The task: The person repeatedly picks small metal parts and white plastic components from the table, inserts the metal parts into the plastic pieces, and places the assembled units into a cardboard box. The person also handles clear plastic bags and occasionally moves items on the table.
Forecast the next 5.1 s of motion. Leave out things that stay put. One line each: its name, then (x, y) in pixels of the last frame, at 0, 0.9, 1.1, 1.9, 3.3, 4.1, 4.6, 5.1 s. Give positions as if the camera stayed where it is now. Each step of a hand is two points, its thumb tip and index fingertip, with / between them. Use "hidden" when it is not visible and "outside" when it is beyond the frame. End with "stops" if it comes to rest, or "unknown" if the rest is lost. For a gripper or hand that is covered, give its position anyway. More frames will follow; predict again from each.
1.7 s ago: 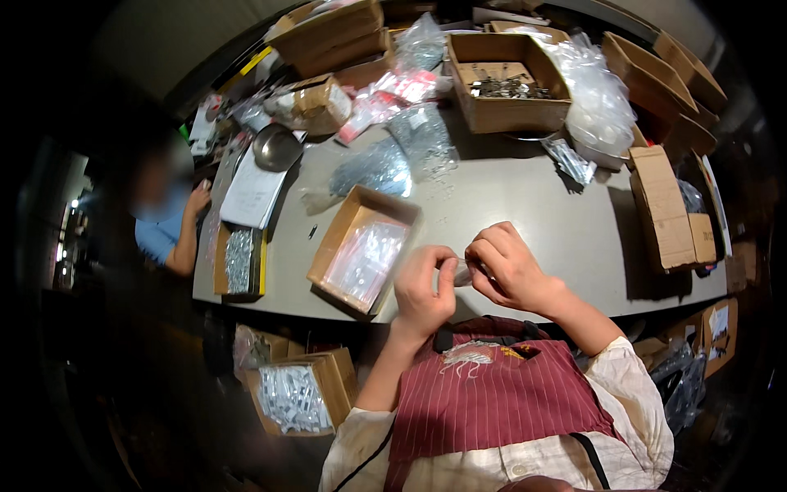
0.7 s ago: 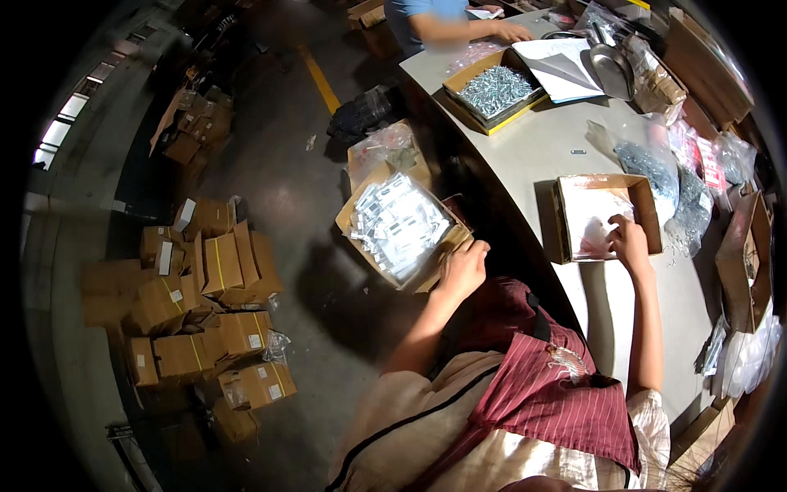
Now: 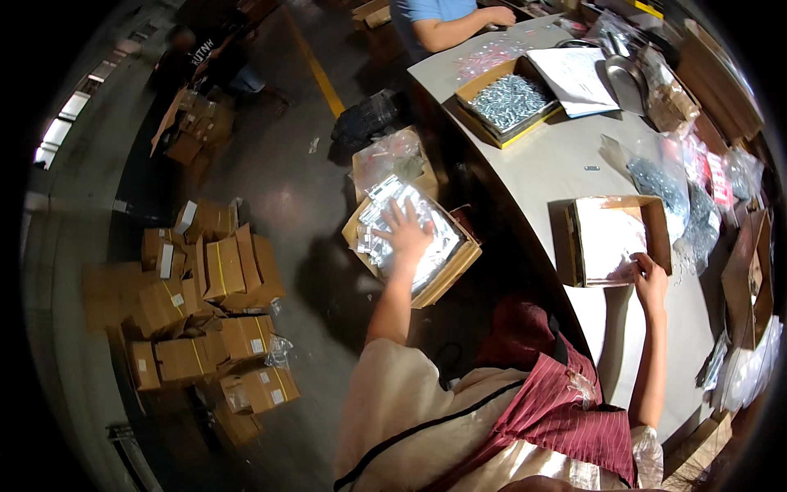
small clear zip bag: hidden (613, 268) (617, 291) (624, 352) (651, 351) (641, 323) (617, 317) (636, 320)
left hand: (430, 222)/(406, 198) (600, 276)/(599, 259) (602, 278)/(599, 282) (616, 335)/(620, 331) (649, 351)/(645, 339) (638, 322)/(645, 316) (618, 326)/(626, 312) (633, 333)/(642, 319)
right hand: (636, 266)/(636, 258) (631, 264)/(637, 258) (633, 284)/(634, 282) (637, 338)/(629, 359) (648, 361)/(656, 348) (658, 323)/(664, 309) (647, 310)/(651, 292) (660, 340)/(663, 335)

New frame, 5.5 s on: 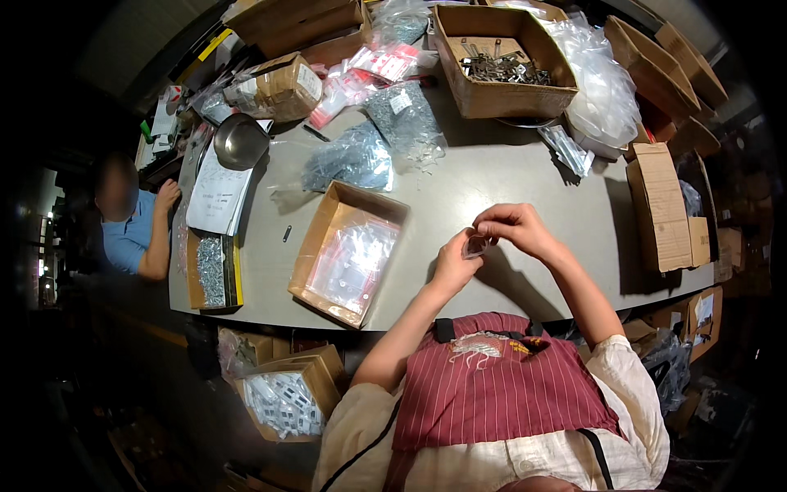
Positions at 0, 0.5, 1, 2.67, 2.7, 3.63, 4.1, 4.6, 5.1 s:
small clear zip bag: (473, 246) (456, 254) (462, 247) (454, 257) (454, 257) (472, 278) (474, 283) (473, 295) (461, 305)
pair of white plastic latches: hidden hidden hidden (485, 258) (484, 258) (482, 271) (479, 270) (475, 293) (462, 313)
left hand: (483, 257)/(481, 241) (467, 262)/(463, 245) (475, 255)/(470, 242) (475, 251)/(473, 257) (475, 251)/(473, 257) (486, 293)/(488, 284) (494, 295)/(493, 294) (493, 290)/(501, 279) (482, 290)/(494, 267)
right hand: (484, 228)/(480, 225) (473, 236)/(473, 229) (553, 165)/(565, 152) (493, 263)/(486, 258) (493, 264)/(486, 258) (501, 276)/(506, 267) (491, 272)/(491, 254) (481, 267)/(474, 255) (490, 293)/(481, 280)

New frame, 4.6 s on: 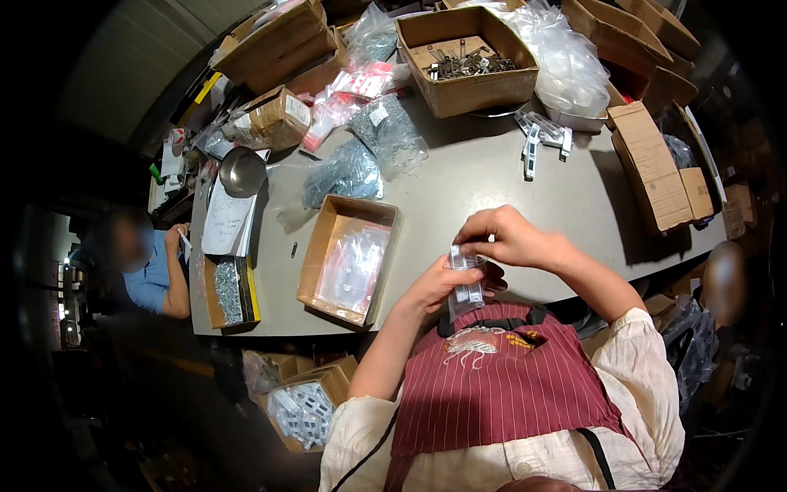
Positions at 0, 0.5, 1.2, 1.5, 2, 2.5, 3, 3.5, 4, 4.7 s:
small clear zip bag: (465, 280) (453, 290) (448, 264) (414, 275) (357, 346) hidden hidden hidden hidden hidden
pair of white plastic latches: (466, 278) (454, 298) (451, 267) (415, 299) (358, 348) hidden hidden hidden hidden hidden
small clear zip bag: hidden hidden hidden hidden hidden hidden hidden (386, 242) (400, 252) (425, 273)
left hand: (483, 273)/(492, 262) (471, 273)/(481, 250) (424, 249)/(425, 244) (400, 276)/(394, 276) (334, 345)/(333, 347) (296, 382)/(294, 382) (368, 250)/(360, 248) (373, 246)/(375, 238) (381, 260)/(371, 235) (410, 255)/(408, 245)
right hand: (467, 251)/(459, 241) (478, 275)/(467, 263) (458, 240)/(462, 236) (417, 272)/(413, 262) (390, 315)/(383, 311) (388, 275)/(383, 274) (425, 267)/(416, 264) (407, 266)/(376, 222) (414, 236)/(413, 234) (429, 263)/(431, 253)

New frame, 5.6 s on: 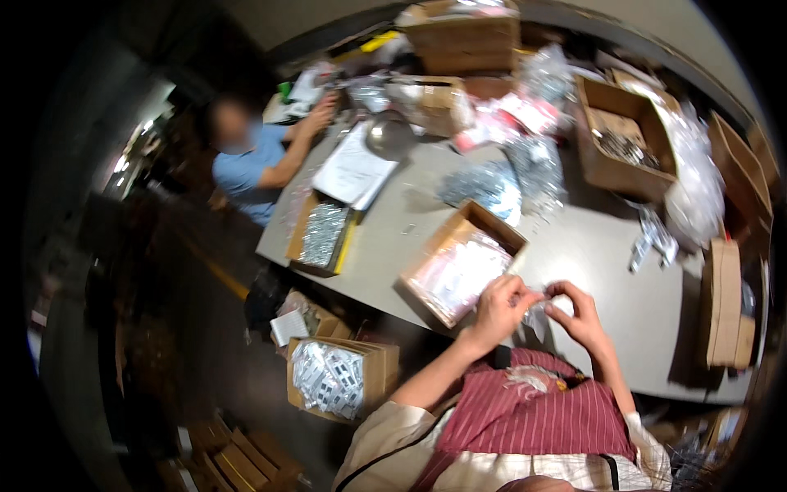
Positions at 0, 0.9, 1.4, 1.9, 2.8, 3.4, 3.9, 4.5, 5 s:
small clear zip bag: (536, 315) (547, 300) (538, 313) (539, 310) (567, 308) (557, 312) (566, 314) (563, 299) (577, 310)
pair of white plastic latches: (639, 255) (639, 255) (639, 255) (639, 255) (639, 255) (639, 255) (639, 255) (634, 251) (626, 318)
pair of white plastic latches: hidden hidden hidden hidden hidden hidden hidden (652, 235) (663, 281)
left hand: (537, 297)/(526, 295) (544, 307)/(548, 292) (540, 319)/(543, 304) (545, 316)/(546, 300) (572, 319)/(575, 305) (565, 319)/(568, 307) (570, 325)/(572, 312) (562, 282)/(579, 280) (587, 299)/(590, 296)
right hand: (548, 310)/(549, 295) (577, 260)/(570, 245) (542, 255)/(541, 232) (581, 287)/(578, 275) (593, 301)/(588, 289) (597, 295)/(599, 290) (590, 297)/(587, 295) (625, 259)/(637, 258) (623, 312)/(623, 312)

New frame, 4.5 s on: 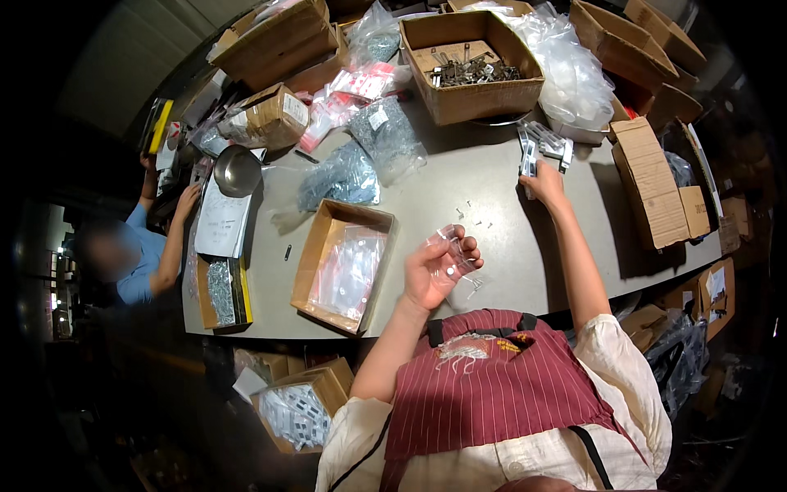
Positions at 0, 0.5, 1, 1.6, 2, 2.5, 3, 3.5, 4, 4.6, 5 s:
small clear zip bag: (450, 260) (477, 259) (502, 266) (488, 266) (486, 276) (503, 285) (508, 289) (505, 290) (506, 290) (490, 289) (479, 281)
pair of white plastic latches: (529, 167) (544, 239) (525, 275) (515, 278) (516, 291) (522, 265) (517, 274) (514, 278) (508, 288) (492, 289) (477, 280)
pair of white plastic latches: (530, 149) (541, 201) (534, 212) stops
left hand: (440, 244)/(461, 232) (482, 245)/(486, 238) (521, 271)/(515, 263) (505, 273)/(500, 266) (506, 287)/(500, 283) (516, 307)/(519, 290) (527, 318)/(530, 312) (524, 308)/(524, 304) (522, 306)/(529, 306) (505, 302)/(515, 285) (490, 278)/(495, 265)
right hand: (522, 179)/(535, 173) (538, 234)/(540, 233) (526, 257)/(521, 266) (509, 265)/(514, 268) (508, 278)/(511, 281) (520, 252)/(520, 245) (508, 260)/(510, 251) (506, 274)/(510, 264) (511, 271)/(509, 264) (509, 302)/(497, 286) (500, 274)/(499, 266)

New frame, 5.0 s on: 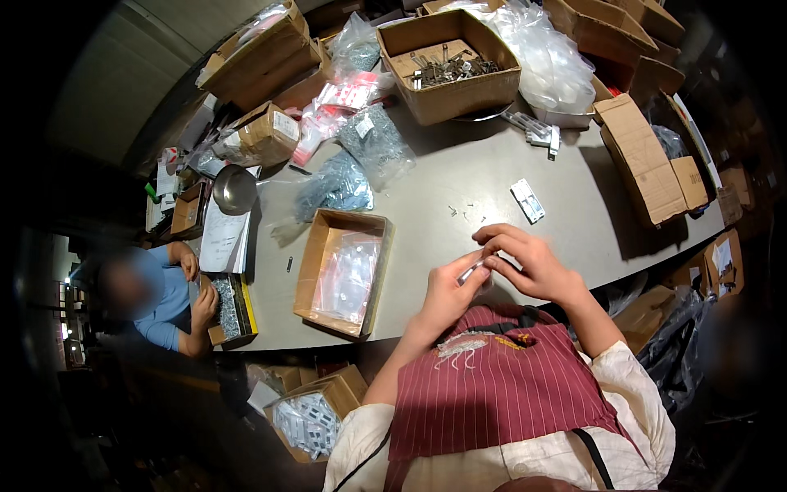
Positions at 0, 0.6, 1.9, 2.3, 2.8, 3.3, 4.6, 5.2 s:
small clear zip bag: hidden hidden hidden hidden (366, 277) (422, 298) (447, 263) (446, 267)
left hand: (486, 270)/(491, 257) (449, 254)/(452, 251) (287, 433)/(282, 431) (302, 373)/(302, 367) (350, 268)/(358, 254) (411, 273)/(412, 263) (453, 268)/(443, 256) (452, 270)/(444, 258)
right hand: (493, 264)/(492, 256) (491, 252)/(493, 243) (370, 249)/(360, 238) (378, 244)/(381, 237) (374, 270)/(363, 266) (430, 270)/(430, 264) (461, 227)/(460, 214) (477, 220)/(471, 214)

